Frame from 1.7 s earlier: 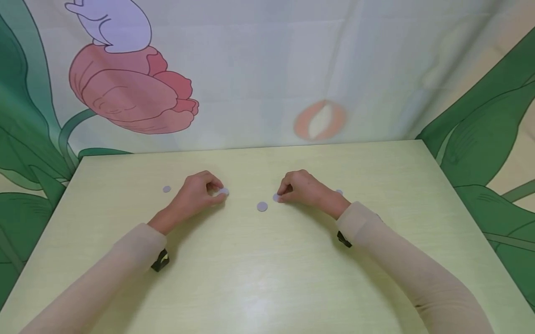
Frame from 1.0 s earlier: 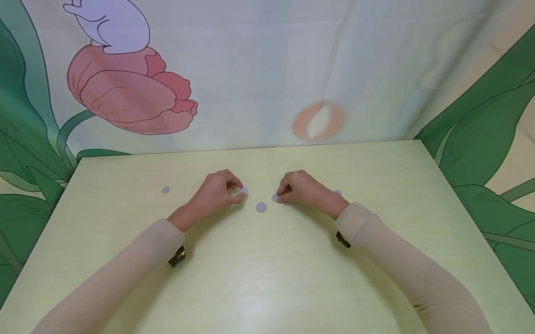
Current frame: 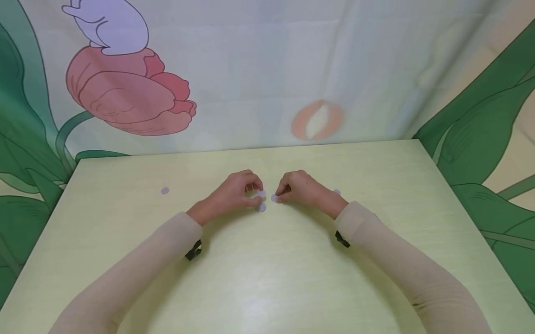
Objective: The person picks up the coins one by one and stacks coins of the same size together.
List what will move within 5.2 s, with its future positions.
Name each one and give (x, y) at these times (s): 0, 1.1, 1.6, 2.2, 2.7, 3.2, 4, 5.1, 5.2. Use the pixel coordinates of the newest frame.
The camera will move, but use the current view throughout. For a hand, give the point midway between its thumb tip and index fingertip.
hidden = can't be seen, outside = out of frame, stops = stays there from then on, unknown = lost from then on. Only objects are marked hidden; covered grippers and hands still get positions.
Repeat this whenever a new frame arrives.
medium silver coin: (262, 194) (272, 197) stops
left hand: (257, 193) (264, 194) stops
right hand: (270, 195) (270, 196) (273, 196) (290, 185) (319, 184) (324, 190) (323, 191) (318, 192) (318, 192)

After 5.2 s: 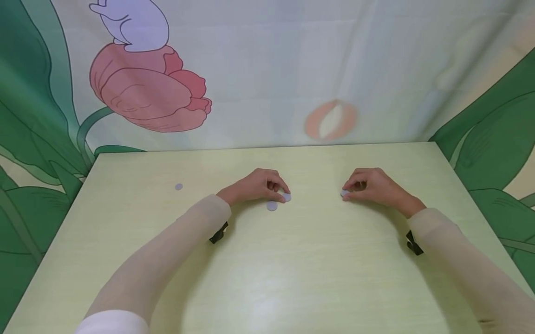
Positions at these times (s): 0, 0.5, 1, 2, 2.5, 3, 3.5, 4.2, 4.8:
small silver coin: (344, 194) (342, 194) (334, 195) (318, 195) (312, 196) (304, 201) (299, 204) stops
left hand: (279, 194) (279, 194) (279, 194) (279, 194) (280, 193) (279, 194) (279, 194) (279, 193) (272, 184)
right hand: (330, 192) (329, 192) (323, 193) (308, 195) (302, 196) (295, 199) (290, 202) stops

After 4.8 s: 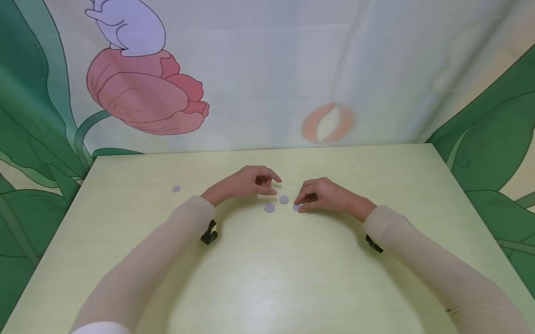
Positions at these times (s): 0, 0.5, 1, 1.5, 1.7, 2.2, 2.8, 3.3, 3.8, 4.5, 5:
small silver coin: (176, 189) (176, 189) (176, 189) (176, 190) (174, 189) (175, 189) (175, 190) (182, 188) (192, 179) (205, 176) (218, 182)
left hand: (270, 186) (214, 177) (180, 185) (182, 188) (179, 188) (179, 187) (181, 187) (187, 186) (195, 179) (205, 178) (217, 183)

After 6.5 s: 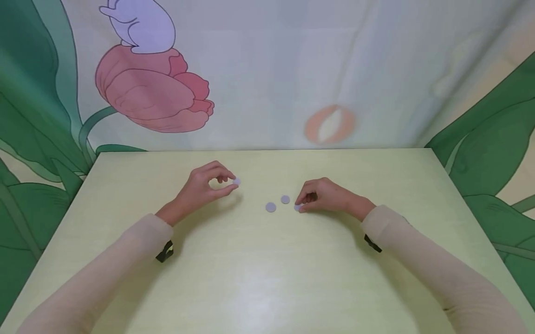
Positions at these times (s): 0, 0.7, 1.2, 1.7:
small silver coin: (237, 182) (245, 185) (258, 190) (278, 198)
left hand: (233, 182) (241, 185) (252, 190) (270, 196)

